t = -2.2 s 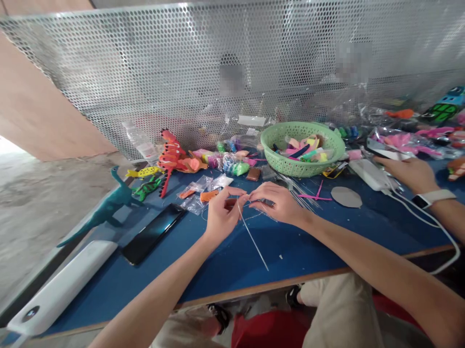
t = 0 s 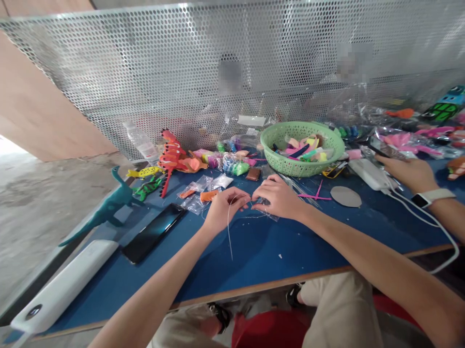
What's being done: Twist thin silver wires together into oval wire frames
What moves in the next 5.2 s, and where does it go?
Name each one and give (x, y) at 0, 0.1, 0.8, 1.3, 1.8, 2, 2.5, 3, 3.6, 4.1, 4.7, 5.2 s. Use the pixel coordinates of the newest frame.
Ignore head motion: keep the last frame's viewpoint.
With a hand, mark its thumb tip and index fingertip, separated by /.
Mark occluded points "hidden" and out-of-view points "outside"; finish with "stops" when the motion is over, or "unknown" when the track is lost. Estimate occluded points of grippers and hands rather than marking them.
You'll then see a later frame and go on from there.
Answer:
thin twisted silver wire: (241, 217) (242, 216) (252, 215) (254, 216) (254, 216) (254, 218) (252, 221) (256, 219) (254, 220) (255, 215) (257, 223) (249, 219)
left hand: (250, 199)/(250, 199) (251, 199)/(249, 200) (249, 199)/(251, 198) (250, 201)/(252, 196) (249, 201)/(253, 199) (250, 202)/(254, 200) (249, 203)/(254, 202) (253, 206)/(256, 202) (252, 205)/(255, 200) (252, 210)/(259, 206) (254, 205)/(253, 202) (250, 201)/(247, 200)
right hand: (253, 207)/(254, 201) (253, 208)/(253, 201) (251, 201)/(255, 199) (258, 200)/(257, 198) (259, 208)/(256, 202) (258, 206)/(256, 203) (255, 203)/(254, 203) (256, 201)/(258, 208) (255, 200)/(256, 208) (253, 202)/(257, 209) (261, 195)/(258, 187) (255, 198)/(253, 202)

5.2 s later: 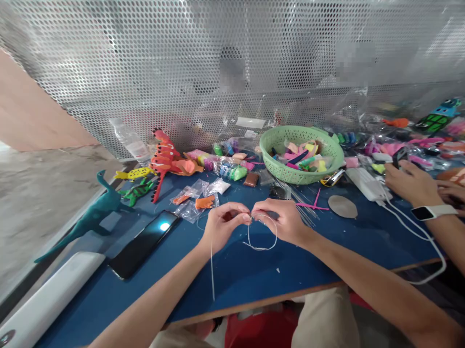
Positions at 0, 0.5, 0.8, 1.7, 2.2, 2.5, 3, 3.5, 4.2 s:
thin twisted silver wire: (249, 237) (250, 230) (247, 227) (256, 243) (257, 242) (246, 226) (243, 224) (242, 226) (245, 227)
left hand: (250, 217)/(247, 215) (246, 214)/(246, 213) (245, 212)/(244, 209) (253, 221)/(251, 217) (256, 218)/(253, 217) (246, 208)/(246, 208) (243, 209)/(246, 209) (244, 210)/(247, 210) (247, 212)/(251, 211)
right hand: (257, 214)/(253, 218) (251, 211)/(251, 219) (249, 209)/(248, 217) (256, 236)/(258, 221) (258, 235)/(256, 216) (275, 189)/(264, 188) (250, 217)/(254, 212) stops

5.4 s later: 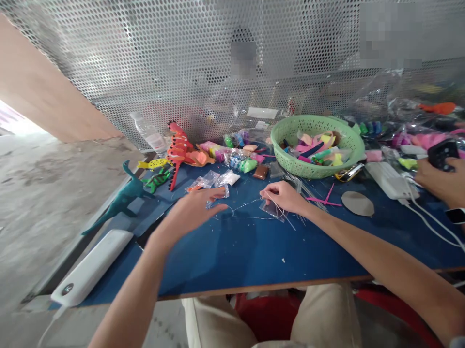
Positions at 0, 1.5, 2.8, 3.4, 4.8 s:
black smartphone: (151, 232) (240, 187) (250, 192) stops
left hand: (225, 206)/(225, 195) (240, 184)/(233, 173) (233, 193)/(237, 174) (229, 193)/(236, 174) (226, 192)/(236, 174)
right hand: (261, 193)/(266, 203) (249, 210)/(244, 194) (260, 198)/(252, 188) (259, 200)/(252, 189) (259, 208)/(252, 191)

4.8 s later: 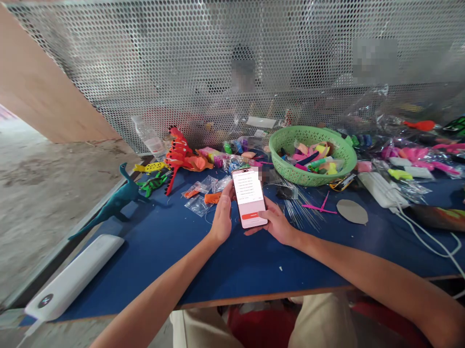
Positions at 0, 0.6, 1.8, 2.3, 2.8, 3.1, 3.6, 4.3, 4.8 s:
right hand: (257, 214)/(251, 196) (257, 211)/(244, 204) (260, 205)/(244, 205) stops

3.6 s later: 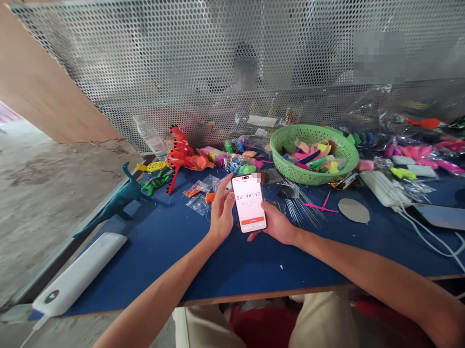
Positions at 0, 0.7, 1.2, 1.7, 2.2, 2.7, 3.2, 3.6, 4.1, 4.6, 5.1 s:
thin twisted silver wire: hidden hidden hidden hidden hidden hidden (249, 219) (249, 219) (258, 209) (257, 216) (269, 216)
black smartphone: (249, 203) (249, 203) (249, 203) (249, 204) (249, 205) (248, 205) (158, 233) (157, 251) stops
left hand: (233, 194)/(232, 176) (233, 194)/(231, 176) (230, 192)/(232, 177) (233, 192)/(232, 176) (232, 193)/(233, 176) (230, 192)/(231, 175) (153, 210)/(156, 198) (191, 199)/(194, 193) (256, 195)/(258, 196) (259, 202)/(257, 190) (263, 205)/(262, 201)
right hand: (262, 202)/(244, 204) (262, 202)/(244, 204) (262, 202)/(245, 205) (266, 196)/(243, 201) (263, 199)/(242, 203) (259, 198)/(240, 205) (294, 205)/(286, 203) (278, 207)/(277, 203) (273, 200)/(273, 202) (272, 207)/(268, 207) (269, 204)/(264, 197)

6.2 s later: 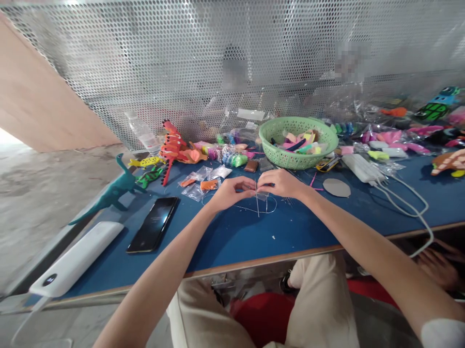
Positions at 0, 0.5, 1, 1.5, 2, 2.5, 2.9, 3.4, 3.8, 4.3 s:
thin twisted silver wire: (256, 208) (258, 208) (249, 208) (253, 209) (260, 206) (260, 206) (261, 207) (260, 201) (259, 195) (264, 195)

